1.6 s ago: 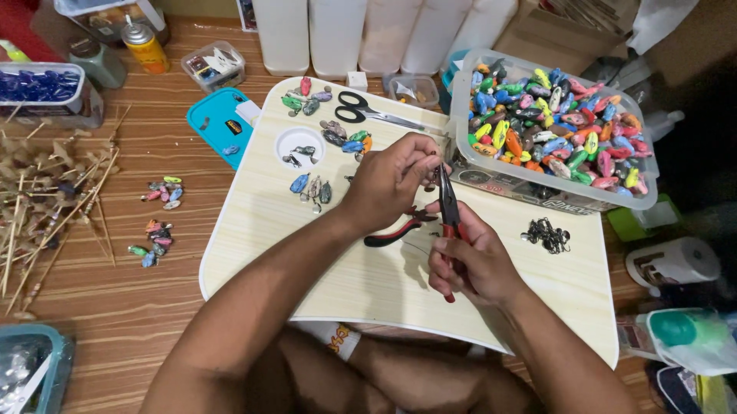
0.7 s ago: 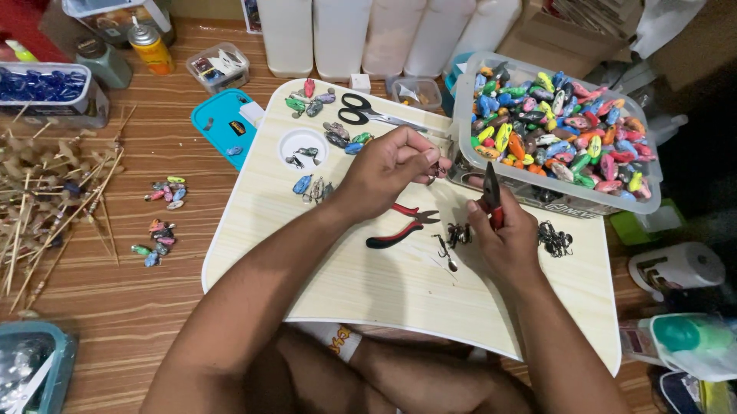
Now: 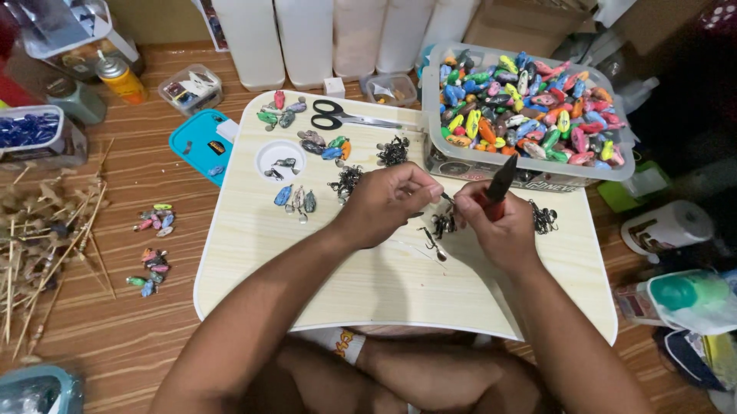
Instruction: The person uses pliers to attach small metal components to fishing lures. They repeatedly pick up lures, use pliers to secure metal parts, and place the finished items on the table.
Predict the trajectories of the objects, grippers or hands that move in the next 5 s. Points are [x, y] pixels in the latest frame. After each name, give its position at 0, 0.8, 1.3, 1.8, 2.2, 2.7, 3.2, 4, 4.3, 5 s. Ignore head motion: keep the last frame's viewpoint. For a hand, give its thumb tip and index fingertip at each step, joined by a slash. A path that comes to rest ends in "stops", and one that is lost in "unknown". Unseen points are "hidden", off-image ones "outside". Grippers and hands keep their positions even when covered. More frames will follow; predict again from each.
red-handled long-nose pliers: [497, 193] [481, 181] [481, 202] [466, 208] [466, 210] [454, 214] [455, 212] [544, 201] [547, 206] [465, 200]
black fish hook with spinner blade: [447, 198] [449, 208] [421, 181] [418, 186] [418, 187] [412, 194] [405, 187] [517, 214] [513, 228] [513, 228]
black fish hook with spinner blade: [434, 244] [434, 244] [434, 244] [434, 244] [434, 244] [434, 244] [434, 244] [434, 244] [440, 247] [430, 201]
left hand: [433, 193]/[436, 189] [432, 208]/[438, 205] [417, 196]/[431, 171] [415, 195]/[432, 173] [413, 195]/[434, 174] [409, 202]/[428, 188] [402, 194]/[421, 174] [431, 233]/[435, 227] [435, 241]/[435, 234] [424, 199]/[426, 183]
right hand: [462, 199]/[459, 203] [462, 186]/[456, 197] [478, 215]/[466, 185] [475, 226]/[460, 201] [472, 227]/[454, 204] [449, 226]/[440, 211] [452, 228]/[442, 205] [524, 217]/[529, 214] [534, 224]/[538, 209] [433, 214]/[438, 203]

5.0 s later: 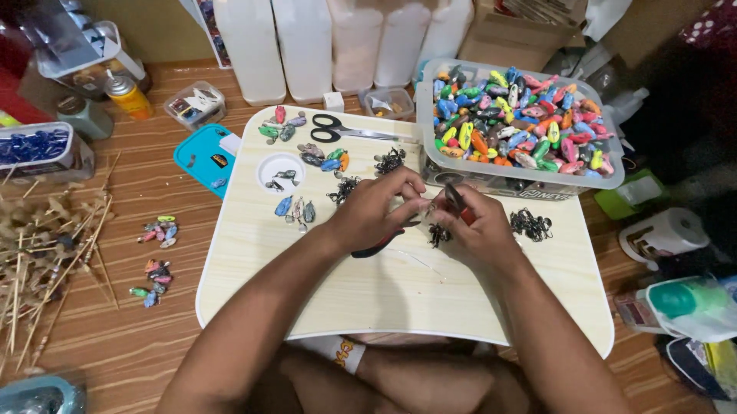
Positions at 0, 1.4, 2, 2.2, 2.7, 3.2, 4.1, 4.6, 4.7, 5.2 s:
red-handled long-nose pliers: [461, 207] [490, 201] [491, 221] [488, 221] [488, 217] [439, 201] [424, 222] [428, 219] stops
small red-and-black pliers: [374, 247] [399, 208] [406, 193] [403, 194] [401, 194] [353, 160] [355, 169] [359, 173] [362, 173] [354, 169]
black fish hook with spinner blade: [426, 208] [453, 192] [447, 191] [445, 192] [442, 193] [393, 164] [395, 173] [398, 183] [398, 184] [390, 172]
left hand: [420, 206]/[421, 191] [399, 224]/[389, 199] [403, 204]/[411, 196] [406, 207]/[410, 196] [409, 208]/[405, 202] [369, 162]/[353, 162] [377, 175]/[361, 174] [385, 178]/[364, 178] [386, 176]/[365, 179] [378, 169]/[359, 174]
right hand: [430, 221]/[434, 210] [462, 191]/[467, 197] [456, 197]/[460, 206] [455, 198]/[459, 206] [452, 197]/[458, 203] [427, 214]/[421, 189] [424, 231]/[413, 175] [420, 237]/[415, 174] [421, 235]/[414, 172] [433, 228]/[422, 175]

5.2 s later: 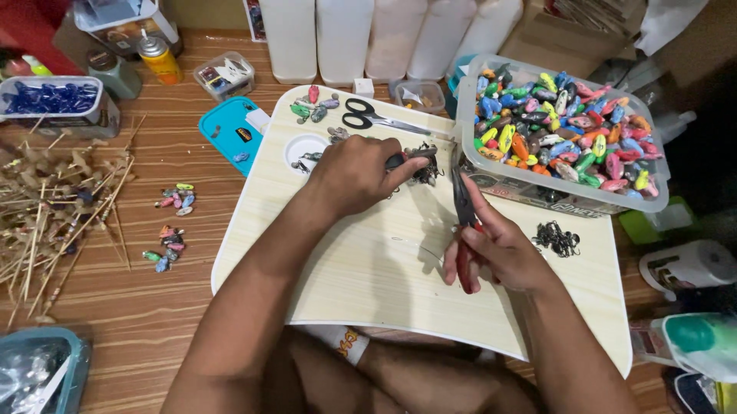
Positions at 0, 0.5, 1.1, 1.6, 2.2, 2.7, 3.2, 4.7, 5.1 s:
red-handled long-nose pliers: [468, 223] [452, 218] [461, 218] [470, 221] [504, 208] [524, 189] [519, 191] [484, 220] [481, 220]
small red-and-black pliers: [396, 161] [402, 164] [407, 166] [401, 162] [425, 184] [428, 223] [405, 241] stops
black fish hook with spinner blade: [433, 169] [437, 169] [444, 169] [432, 167] [460, 193] [477, 202] [470, 203] [450, 197] [443, 197]
left hand: [419, 164]/[396, 166] [426, 169]/[401, 172] [433, 170]/[408, 170] [420, 166]/[395, 165] [440, 193]/[417, 191] [421, 236]/[412, 211] [457, 194]/[463, 193] [449, 208]/[465, 186] [442, 209]/[460, 186]
right hand: [466, 233]/[461, 175] [448, 228]/[457, 172] [460, 225]/[463, 172] [463, 246]/[446, 216] [470, 207]/[469, 203] [502, 192]/[496, 195] [495, 198]/[489, 202] [489, 240]/[474, 204] [486, 241]/[469, 206]

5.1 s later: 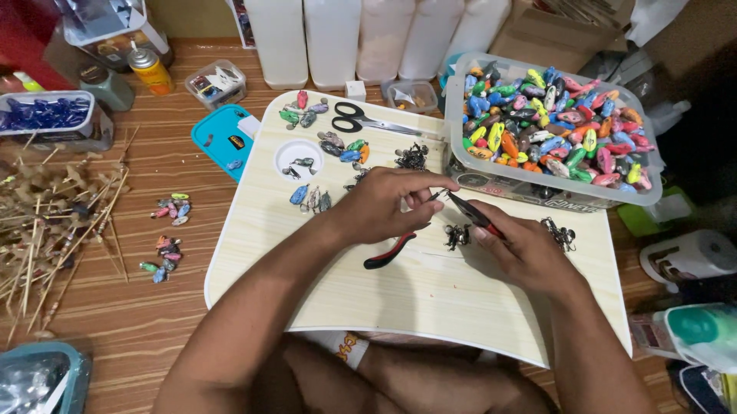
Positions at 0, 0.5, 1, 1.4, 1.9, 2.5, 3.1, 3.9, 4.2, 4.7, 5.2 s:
red-handled long-nose pliers: [477, 217] [476, 219] [470, 224] [472, 226] [469, 223] [478, 200] [477, 213] [485, 211] [487, 206] [491, 204] [544, 204]
black fish hook with spinner blade: [436, 195] [438, 196] [435, 199] [436, 201] [424, 191] [441, 188] [443, 194] [443, 195] [439, 191] [436, 189] [516, 200]
left hand: [436, 207]/[454, 184] [431, 204]/[450, 185] [430, 208]/[450, 196] [430, 209]/[447, 200] [415, 199]/[439, 184] [423, 182]/[434, 180] [434, 183]/[443, 180] [439, 177]/[451, 171] [436, 175]/[445, 163] [432, 175]/[444, 164] [455, 209]/[469, 191]
right hand: [483, 238]/[464, 204] [480, 239]/[466, 207] [467, 241]/[460, 211] [465, 242]/[456, 224] [474, 247]/[460, 215] [450, 204]/[452, 192] [445, 213]/[451, 204] [449, 214]/[455, 206] [456, 207]/[459, 197] [462, 206]/[464, 194] [518, 193]/[521, 190]

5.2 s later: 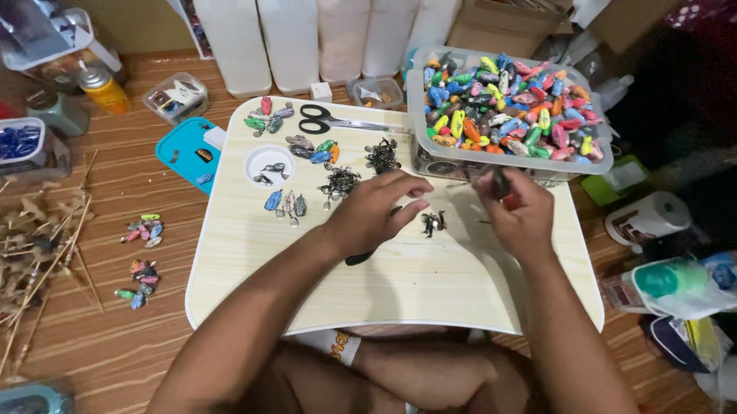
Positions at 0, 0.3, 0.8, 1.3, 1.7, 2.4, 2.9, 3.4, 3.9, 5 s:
red-handled long-nose pliers: [504, 191] [568, 209] [539, 210] [457, 227] [483, 201] [481, 201] [475, 216] [470, 209] [418, 203] [415, 211]
small red-and-black pliers: [363, 255] [363, 255] [363, 255] [363, 255] [379, 235] [400, 176] [384, 184] [372, 183] [292, 158] [325, 169]
black fish hook with spinner blade: [478, 190] [540, 215] hidden hidden hidden hidden hidden hidden hidden hidden
black fish hook with spinner blade: hidden hidden hidden hidden [449, 191] [445, 183] [436, 190] [430, 187] [377, 152] [395, 168]
left hand: [421, 205]/[432, 186] [434, 233]/[444, 216] [428, 231]/[438, 210] [418, 231]/[417, 212] [389, 254]/[376, 202] [386, 199]/[393, 200] [391, 200]/[392, 206] [399, 199]/[388, 202] [348, 157]/[332, 156] [383, 166]/[362, 171]
right hand: [479, 183]/[482, 179] [548, 212]/[552, 211] [518, 212]/[520, 207] [454, 235]/[454, 222] [461, 196]/[463, 198] [453, 186]/[454, 192] [446, 195]/[448, 200] [439, 192]/[442, 195] [410, 214]/[407, 175] [416, 212]/[413, 168]

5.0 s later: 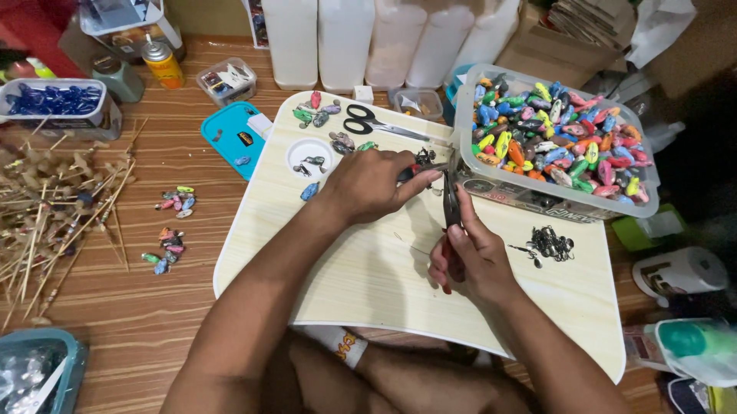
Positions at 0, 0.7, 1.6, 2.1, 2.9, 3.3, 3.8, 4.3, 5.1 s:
red-handled long-nose pliers: [454, 225] [450, 225] [452, 233] [454, 233] [480, 221] [502, 231] [536, 209] [531, 209] [498, 215]
small red-and-black pliers: [410, 173] [410, 170] [400, 166] [403, 169] [405, 170] [426, 196] [425, 231] [425, 225] [400, 259]
black fish hook with spinner blade: [441, 179] [442, 178] [437, 175] [438, 181] [442, 175] [460, 203] [485, 211] [483, 211] [462, 198]
left hand: [432, 176]/[406, 178] [434, 172]/[410, 175] [424, 171]/[399, 171] [427, 174]/[401, 172] [429, 174]/[402, 177] [448, 198]/[418, 208] [426, 243]/[413, 223] [422, 238]/[413, 213] [457, 209]/[468, 187]
right hand: [456, 227]/[458, 183] [447, 233]/[459, 181] [451, 242]/[455, 187] [451, 242]/[457, 187] [462, 235]/[455, 203] [465, 219]/[471, 212] [511, 205]/[504, 211] [510, 204]/[502, 210] [484, 225]/[476, 201]

